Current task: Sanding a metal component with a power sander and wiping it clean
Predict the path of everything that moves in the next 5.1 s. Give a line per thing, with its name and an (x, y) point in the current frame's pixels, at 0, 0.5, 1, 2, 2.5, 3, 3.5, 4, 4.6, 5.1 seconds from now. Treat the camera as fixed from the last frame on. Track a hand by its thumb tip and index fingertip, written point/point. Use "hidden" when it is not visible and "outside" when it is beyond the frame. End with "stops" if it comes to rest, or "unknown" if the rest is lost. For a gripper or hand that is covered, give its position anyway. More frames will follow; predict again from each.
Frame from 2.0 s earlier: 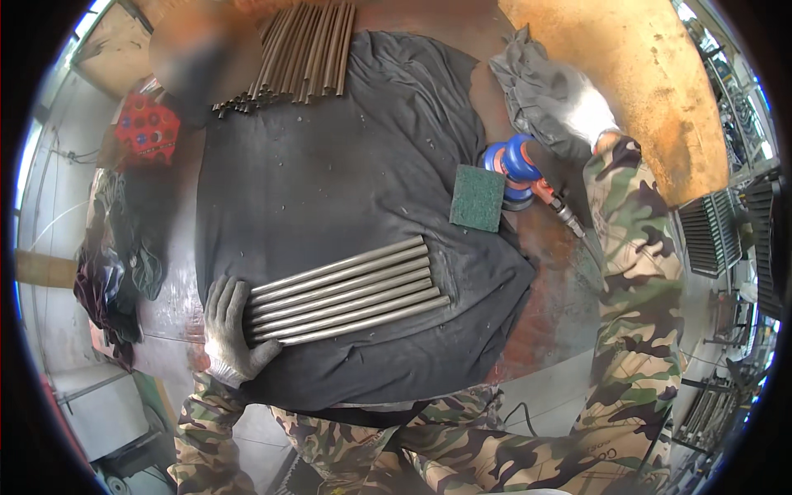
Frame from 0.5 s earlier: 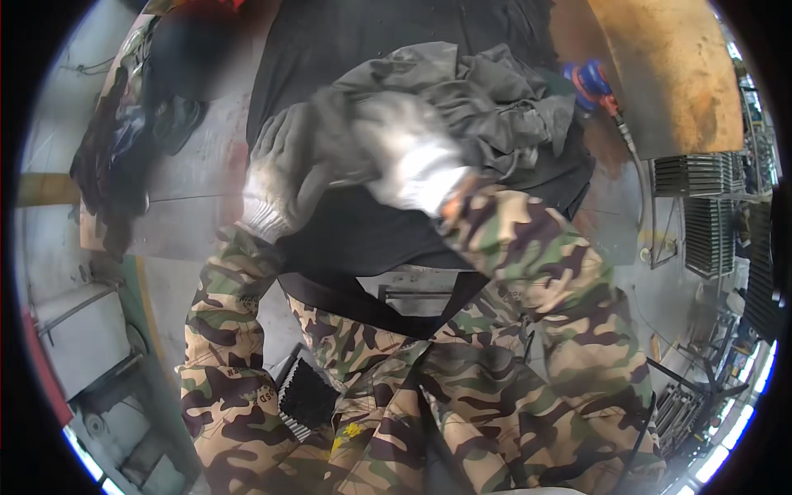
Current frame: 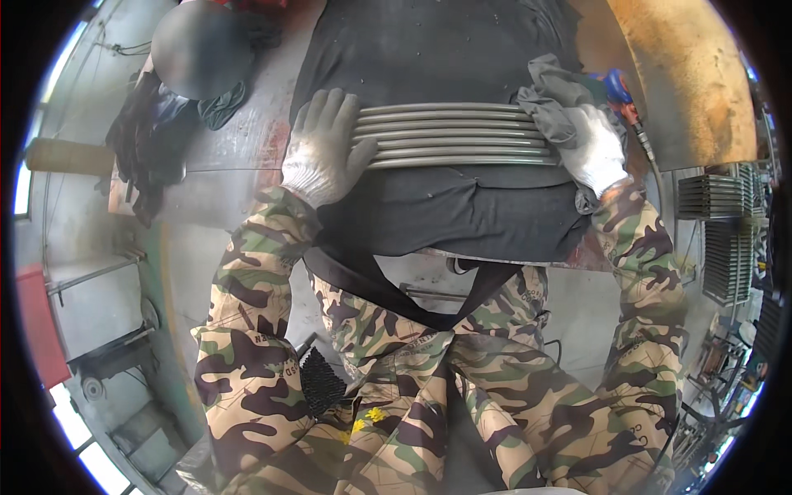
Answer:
grey wiping rag: (557, 105) (496, 115) (541, 109) (529, 107) (499, 64) (576, 48) (555, 51) stops
green scouring pad: (589, 100) (589, 100) (589, 100) (589, 100) (589, 100) (589, 100) (587, 114) (632, 177) (357, 148) (382, 144)
row of steel tubes: (448, 134) (438, 134) (428, 134) (425, 142) (429, 140) (445, 143) (445, 141) (430, 140) (478, 130) (436, 142)
left hand: (367, 142)/(354, 102) (365, 120)/(354, 78) (361, 144)/(353, 95) (351, 148)/(347, 103) (354, 146)/(351, 97) (349, 155)/(350, 107) (336, 149)/(336, 106) (348, 151)/(345, 106) (344, 149)/(346, 102) (339, 148)/(340, 101)
right hand: (564, 138)/(565, 109) (374, 168)/(380, 115) (527, 128)/(524, 101) (523, 151)/(528, 126) (510, 63)/(504, 38) (584, 1)/outside (607, 126)/(593, 73) (643, 210)/(645, 158) (389, 182)/(362, 119) (400, 170)/(391, 119)

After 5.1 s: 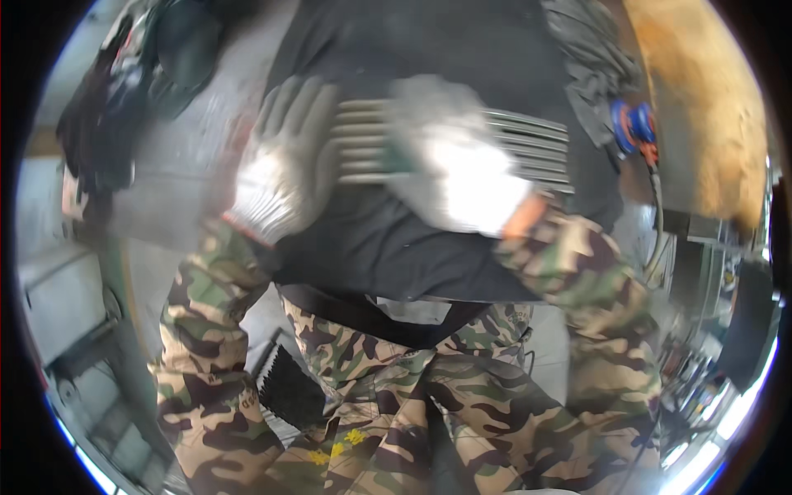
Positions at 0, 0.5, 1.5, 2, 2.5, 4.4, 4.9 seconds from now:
grey wiping rag: (588, 62) (588, 62) (595, 35) (579, 104) (500, 88) (499, 112) (534, 104)
green scouring pad: (398, 157) (547, 154) (618, 187) stops
row of steel tubes: (452, 146) (444, 140) (443, 137) (421, 133) (562, 160) (571, 179) (397, 151)
left hand: (324, 139)/(332, 78) (309, 148)/(320, 95) (374, 180)/(338, 82) (368, 165)/(325, 79) (332, 140)/(317, 80) (303, 155)/(325, 102) (328, 146)/(317, 76)
right hand: (401, 174)/(399, 109) (542, 163)/(551, 120) (608, 40)/(609, 28) (615, 90)/(583, 76) (408, 155)/(382, 112) (357, 153)/(353, 114) (452, 162)/(458, 107)

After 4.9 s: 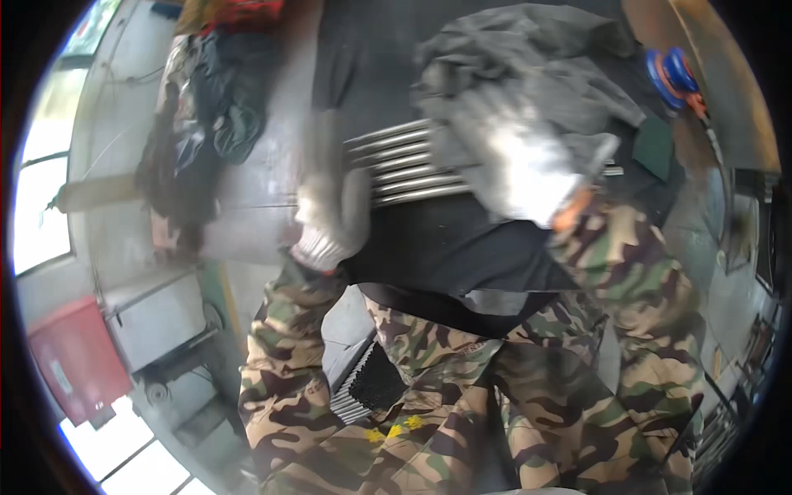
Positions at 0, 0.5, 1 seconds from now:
grey wiping rag: (526, 80) (545, 48) (583, 29)
row of steel tubes: (415, 161) (470, 147) (468, 152)
left hand: (355, 172)/(329, 118) (386, 188)/(353, 130) (394, 196)/(357, 138)
right hand: (469, 158)/(458, 107) (588, 106)/(559, 74) (574, 14)/outside

